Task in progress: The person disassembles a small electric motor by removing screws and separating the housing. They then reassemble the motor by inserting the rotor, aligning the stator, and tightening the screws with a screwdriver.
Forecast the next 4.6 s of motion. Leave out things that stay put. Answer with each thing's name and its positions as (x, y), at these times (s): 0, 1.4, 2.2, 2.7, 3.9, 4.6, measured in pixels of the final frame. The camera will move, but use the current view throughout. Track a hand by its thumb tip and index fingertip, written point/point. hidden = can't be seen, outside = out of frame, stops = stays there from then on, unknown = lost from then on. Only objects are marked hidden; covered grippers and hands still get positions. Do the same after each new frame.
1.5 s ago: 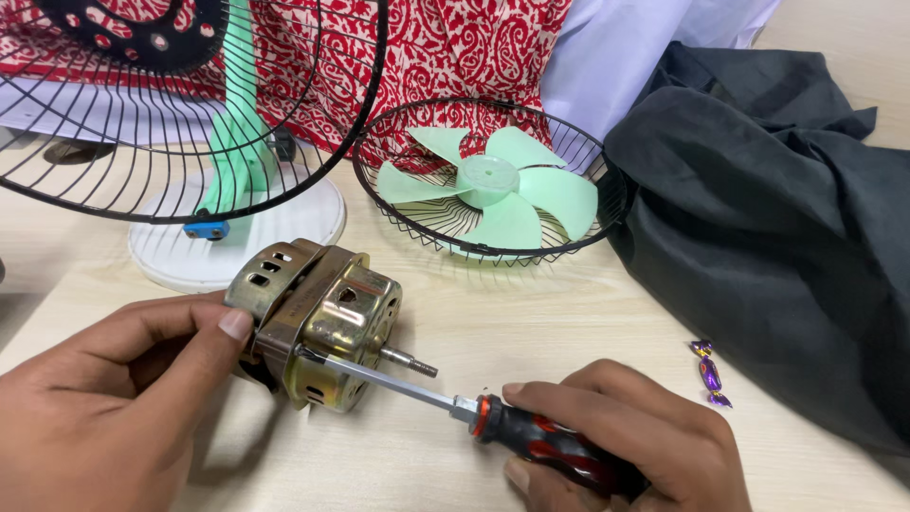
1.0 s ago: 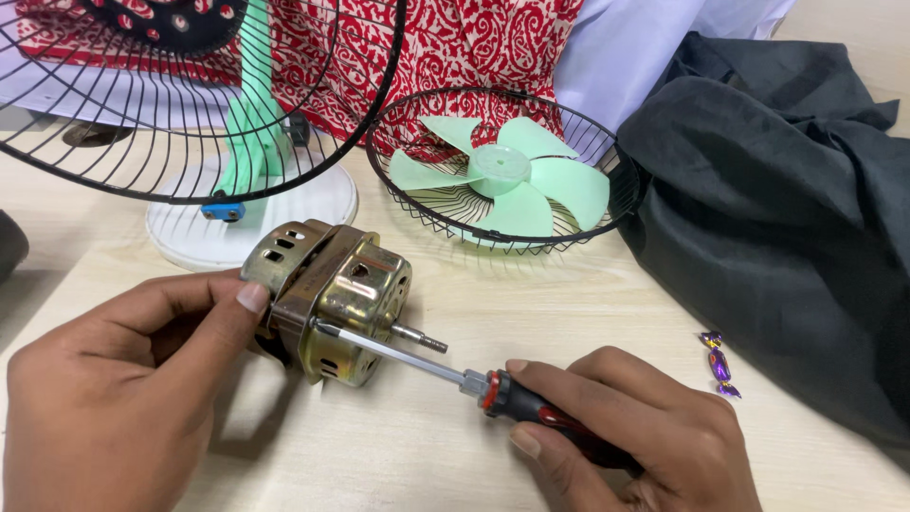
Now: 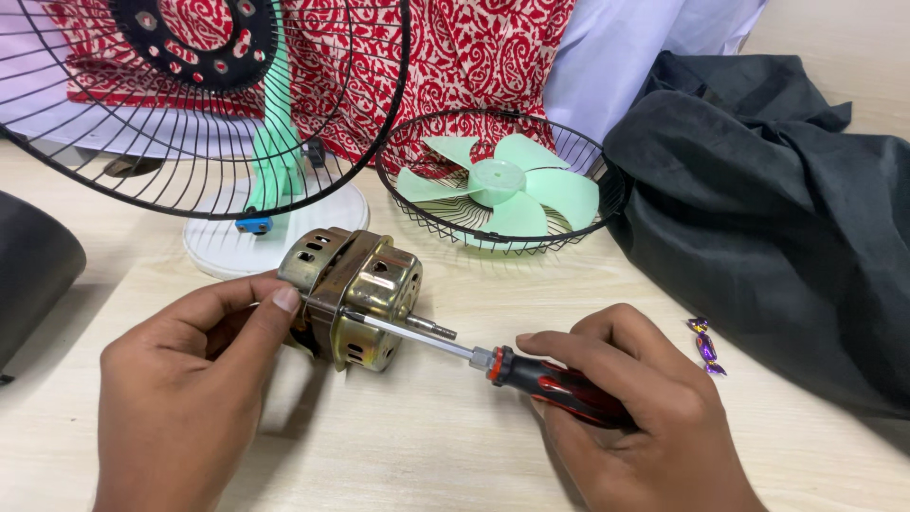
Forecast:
red and black screwdriver: (498, 366) (487, 366) (484, 368) (478, 372) stops
brass rear motor cover with slots: (307, 263) (301, 256) (297, 253) (295, 258) (298, 258) (288, 268)
left hand: (279, 304)/(281, 300) (278, 286)/(280, 276) (267, 285)/(271, 279) (267, 286)/(272, 282) (269, 280)/(274, 275) (137, 308)/(123, 288)
right hand: (536, 402)/(527, 340) (525, 422)/(523, 347) (520, 425)/(513, 359) (508, 415)/(505, 360) (509, 443)/(506, 367) (504, 437)/(501, 358)

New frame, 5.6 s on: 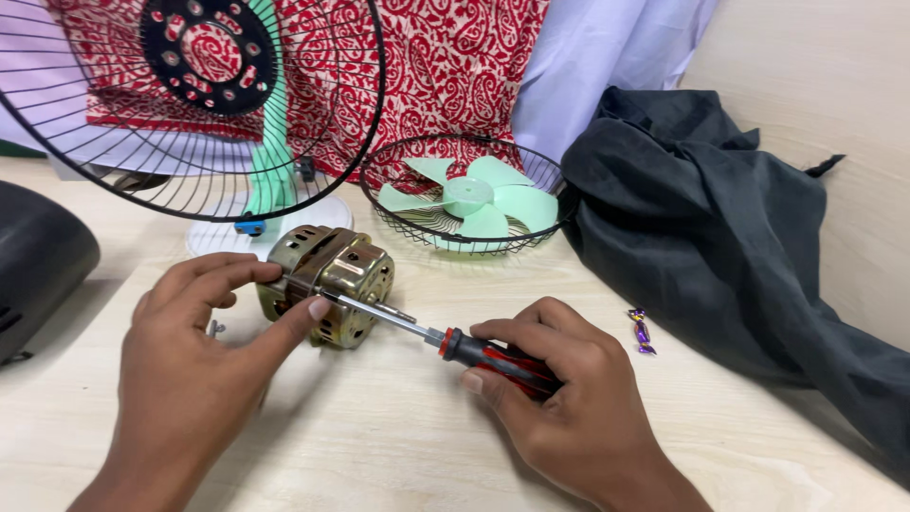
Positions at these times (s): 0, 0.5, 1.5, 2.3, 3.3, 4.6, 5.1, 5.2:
red and black screwdriver: (448, 343) (469, 329) (476, 313) (472, 313) (504, 296) (524, 279) (471, 247) (458, 248)
brass front motor cover with yellow label: (354, 293) (364, 295) (354, 294) (354, 294) (354, 294) (318, 237) (332, 249) (342, 262)
stator with copper windings: (317, 272) (328, 271) (318, 277) (318, 277) (318, 277) (339, 270) (319, 308) (288, 255)
brass rear motor cover with slots: (289, 260) (296, 257) (284, 269) (284, 269) (284, 269) (359, 293) (323, 273) (315, 269)
rotor with steel shaft: (392, 311) (395, 312) (392, 310) (392, 310) (392, 310) (288, 196) (341, 243) (361, 262)
long steel screw: hidden (328, 292) hidden (175, 349) hidden hidden hidden (191, 344)
left hand: (318, 318)/(276, 280) (320, 319)/(312, 278) (285, 323)/(279, 291) (173, 353)/(184, 316) (297, 264)/(240, 197) (283, 226)/(345, 231) (316, 241)/(295, 227) (334, 257)/(302, 228)
right hand: (476, 386)/(481, 338) (491, 369)/(498, 326) (494, 355)/(504, 313) (491, 355)/(501, 316) (514, 333)/(528, 300) (533, 303)/(531, 301) (453, 268)/(476, 289) (423, 254)/(432, 274)

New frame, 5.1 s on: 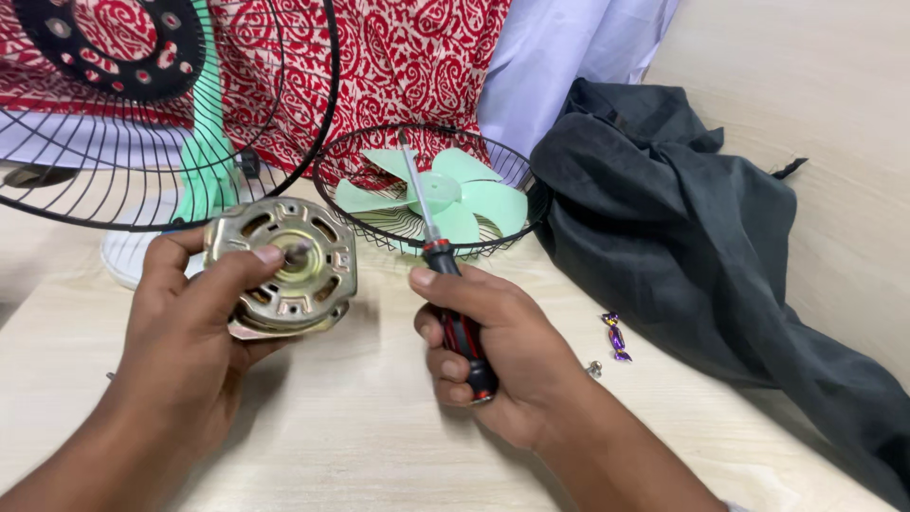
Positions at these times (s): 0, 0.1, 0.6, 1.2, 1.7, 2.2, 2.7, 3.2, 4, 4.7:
red and black screwdriver: (439, 256) (425, 257) (388, 264) (393, 262) (395, 263) (410, 257) (425, 255) (443, 249) (439, 309) (386, 303)
brass front motor cover with yellow label: (284, 262) (296, 276) (299, 265) (309, 270) (311, 279) (323, 288) (330, 306) (348, 302) (341, 305) (325, 320)
stator with copper windings: (270, 327) (232, 269) (237, 256) (249, 268) (258, 269) (278, 283) (289, 288) (307, 288) (300, 293) (284, 303)
brass rear motor cover with slots: (275, 290) (266, 286) (213, 262) (215, 275) (225, 271) (243, 277) (245, 290) (263, 289) (257, 294) (237, 300)
rotor with steel shaft: (296, 256) (319, 276) (357, 275) (360, 294) (362, 304) (364, 314) (371, 309) (386, 300) (384, 304) (368, 318)
left hand: (265, 253)/(238, 235) (286, 269)/(247, 237) (312, 268)/(250, 232) (320, 297)/(250, 250) (336, 305)/(244, 255) (359, 331)/(241, 243) (337, 317)/(294, 214) (311, 334)/(304, 230) (314, 375)/(315, 230) (280, 365)/(322, 241)
right hand: (422, 279)/(445, 299) (388, 265)/(398, 284) (337, 276)/(346, 278) (336, 297)/(346, 280) (354, 287)/(364, 277) (375, 294)/(372, 267) (381, 287)/(392, 266) (395, 276)/(406, 263) (438, 336)/(448, 299) (414, 286)/(423, 232)

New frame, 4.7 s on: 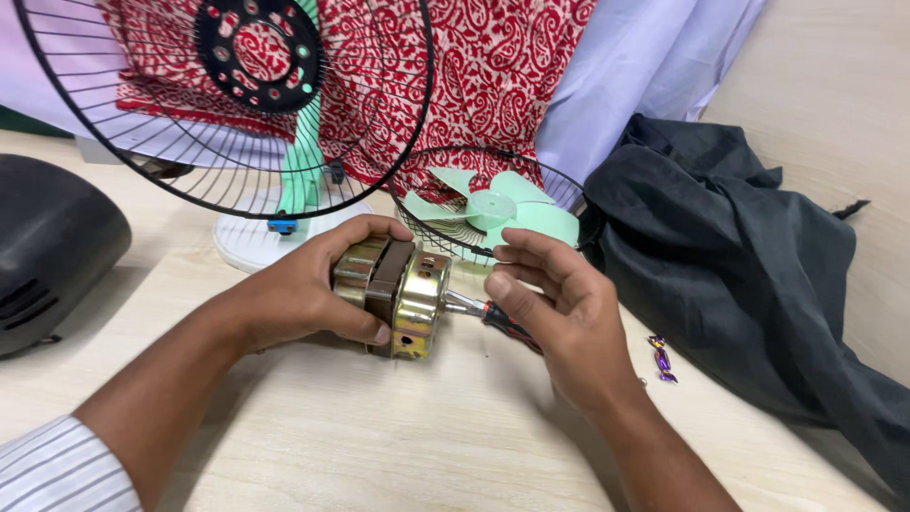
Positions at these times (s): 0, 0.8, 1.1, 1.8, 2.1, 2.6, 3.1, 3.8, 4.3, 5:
brass front motor cover with yellow label: (421, 304) (397, 316) (425, 313) (544, 301) (585, 305) (547, 372) (519, 377) (529, 385) (491, 387) (491, 387)
stator with copper windings: (385, 287) (382, 287) (386, 288) (382, 289) (384, 290) (376, 286) (376, 277) (380, 245) (410, 259) (457, 233)
brass rear motor cover with slots: (355, 279) (347, 282) (344, 283) (337, 282) (340, 281) (331, 286) (333, 289) (356, 290) (362, 292) (386, 250)
rotor with steel shaft: (458, 306) (454, 307) (469, 309) (426, 294) (432, 296) (427, 285) (424, 267) (413, 204) (446, 238) (424, 237)
left hand: (377, 339)/(414, 240) (376, 339)/(404, 239) (374, 334)/(399, 240) (365, 330)/(389, 234) (370, 324)/(391, 235) (362, 319)/(381, 231) (359, 310)/(372, 223) (355, 255)/(373, 198) (365, 255)/(370, 214) (401, 270)/(408, 216)
right hand: (496, 284)/(503, 239) (408, 359)/(436, 247) (430, 351)/(454, 248) (536, 323)/(535, 221) (556, 321)/(581, 219) (511, 409)/(537, 296) (476, 412)/(515, 316) (477, 388)/(548, 268) (384, 304)/(436, 235) (485, 228)/(458, 227)

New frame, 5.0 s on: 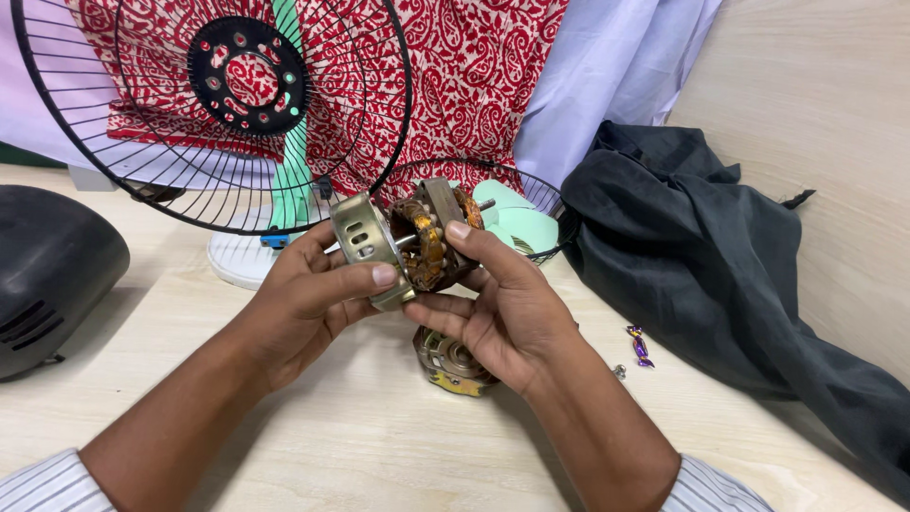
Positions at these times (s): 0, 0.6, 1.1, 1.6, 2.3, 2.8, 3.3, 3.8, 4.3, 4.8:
stator with copper windings: (435, 235) (500, 210) (499, 220) (498, 221) (494, 221) (476, 229) (420, 302) (337, 385) (362, 369) (377, 367)
brass rear motor cover with slots: (370, 253) (327, 257) (339, 275) (371, 287) (359, 286) (365, 286) (338, 281) (350, 273) stops
rotor with steel shaft: (405, 240) (346, 244) (360, 260) (378, 278) (363, 279) (372, 276) (366, 268) (347, 273) (342, 276) (333, 275)
left hand: (385, 271)/(389, 222) (334, 279)/(340, 211) (360, 299)/(339, 240) (377, 336)/(329, 297) (361, 329)/(347, 264) (357, 286)/(342, 221) (362, 294)/(365, 247) (357, 312)/(358, 262) (351, 309)/(353, 263) (353, 311)/(329, 270)
right hand: (460, 228)/(437, 230) (523, 207)/(506, 210) (517, 216)/(500, 221) (514, 215)/(496, 221) (508, 217)/(497, 220) (489, 238)/(507, 214) (411, 339)/(448, 231) (345, 459)/(340, 311) (362, 431)/(366, 298) (377, 433)/(380, 295)

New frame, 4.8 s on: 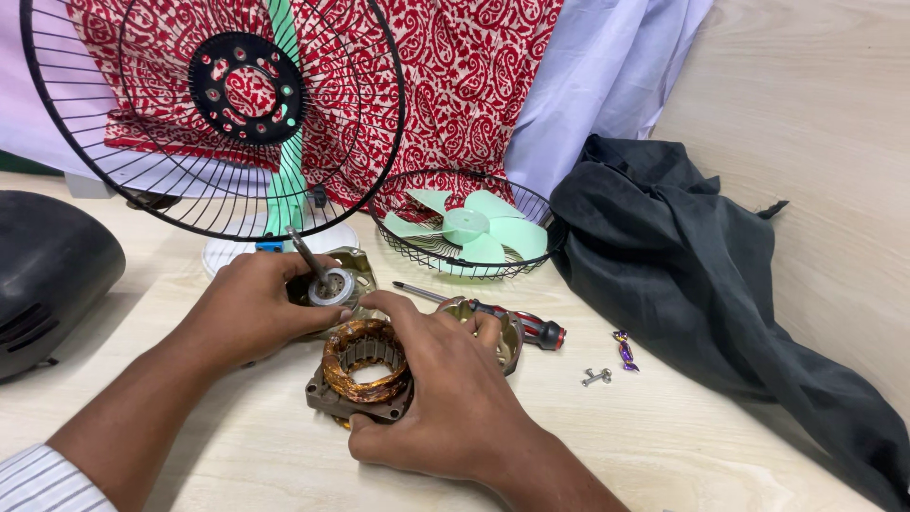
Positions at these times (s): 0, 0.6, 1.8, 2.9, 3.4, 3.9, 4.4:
stator with copper windings: (364, 370) (350, 354) (375, 296) stops
brass rear motor cover with slots: (338, 280) (324, 253) (295, 227) (320, 237) (317, 249) (364, 249) (435, 227)
rotor with steel shaft: (327, 283) (303, 249) (222, 225) (256, 194) (252, 193) (301, 243) (302, 231)
left hand: (346, 318)/(324, 279) (323, 275)/(312, 237) (273, 219)/(314, 214) (303, 223)/(353, 229) (301, 240)/(346, 222) (350, 260)/(359, 224) (315, 237)/(314, 205)
right hand: (364, 436)/(371, 302) (353, 413)/(366, 270) (366, 215)/(358, 191) (358, 230)/(352, 185) (358, 246)/(357, 189) (327, 304)/(365, 191) (399, 286)/(429, 168)

